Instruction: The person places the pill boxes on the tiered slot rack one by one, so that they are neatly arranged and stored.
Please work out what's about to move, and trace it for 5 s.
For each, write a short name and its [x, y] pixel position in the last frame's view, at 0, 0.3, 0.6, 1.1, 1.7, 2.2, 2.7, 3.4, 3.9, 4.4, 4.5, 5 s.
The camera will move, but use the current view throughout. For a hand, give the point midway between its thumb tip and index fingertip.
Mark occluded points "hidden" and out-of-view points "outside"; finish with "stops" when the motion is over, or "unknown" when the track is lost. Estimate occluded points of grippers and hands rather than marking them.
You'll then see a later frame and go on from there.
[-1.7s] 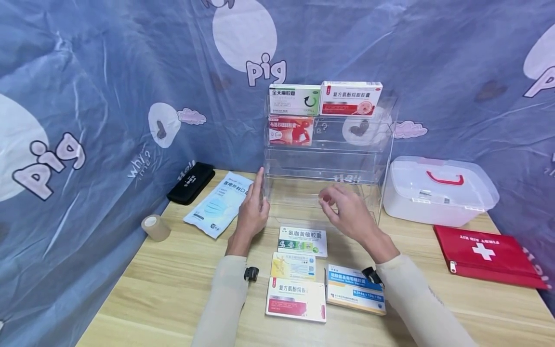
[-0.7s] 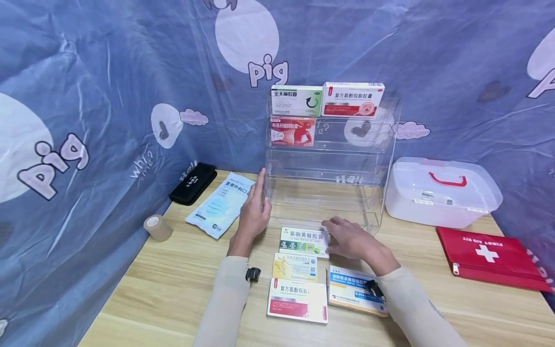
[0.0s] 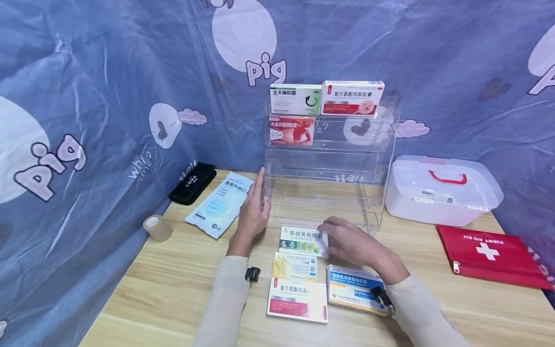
white and green pill box: [304, 241] [304, 241] [305, 242] [305, 242] [305, 244] [304, 249] [302, 250] [303, 243] [318, 209] [349, 147] [353, 140] [365, 113]
right hand: [328, 243] [324, 246] [327, 249] [328, 254] [331, 256] [331, 258] [330, 253] [329, 237] [351, 199] [386, 141] [391, 133] [403, 108]

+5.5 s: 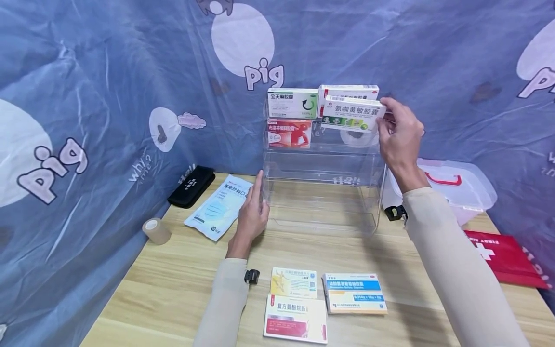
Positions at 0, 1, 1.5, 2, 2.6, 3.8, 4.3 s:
white and green pill box: [353, 114] [340, 135] stops
right hand: [389, 106] [374, 122] [371, 124] [373, 126] [382, 143] [372, 286] [370, 299]

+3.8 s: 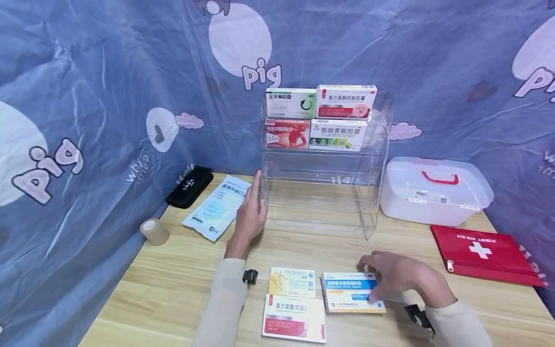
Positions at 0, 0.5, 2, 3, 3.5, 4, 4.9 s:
blue, white and orange pill box: [353, 292] [350, 294] [343, 289] [346, 211] [344, 160] [325, 152] [295, 162]
right hand: [370, 287] [368, 299] [361, 281] [375, 210] [374, 160] [351, 147] [318, 156]

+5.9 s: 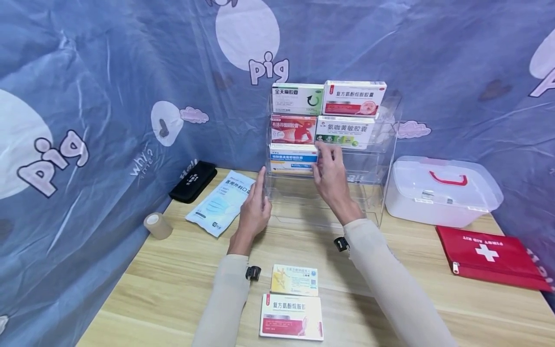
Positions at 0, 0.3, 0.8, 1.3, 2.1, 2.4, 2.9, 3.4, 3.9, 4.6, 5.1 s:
yellow and white pill box: [294, 280] [294, 280] [294, 280] [294, 280] [294, 280] [294, 280] [294, 280] [299, 280] [297, 276] [303, 272] [312, 244]
red and white pill box: [291, 316] [291, 316] [291, 316] [291, 316] [291, 316] [291, 316] [291, 316] [303, 332] stops
right hand: [320, 152] [325, 154] [335, 173] [331, 240] [325, 296] [315, 292] [311, 291] [317, 291] [317, 288] [326, 274] [336, 242]

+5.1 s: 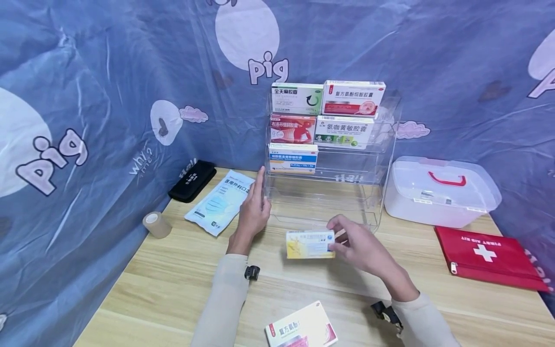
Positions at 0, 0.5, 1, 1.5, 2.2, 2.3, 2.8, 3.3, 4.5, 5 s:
yellow and white pill box: [310, 244] [330, 211] [367, 157] [349, 158] [341, 164] stops
right hand: [335, 242] [360, 210] [399, 158] [379, 154] [370, 160] [370, 160] [373, 165] [350, 208] [319, 331] [324, 329]

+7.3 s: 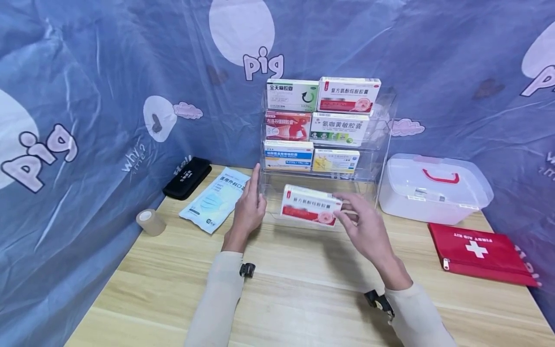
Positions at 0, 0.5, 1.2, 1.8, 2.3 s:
red and white pill box: [310, 207] [322, 186] [311, 184] [312, 181] hidden
right hand: [342, 206] [351, 183] [337, 182] [338, 181] unknown

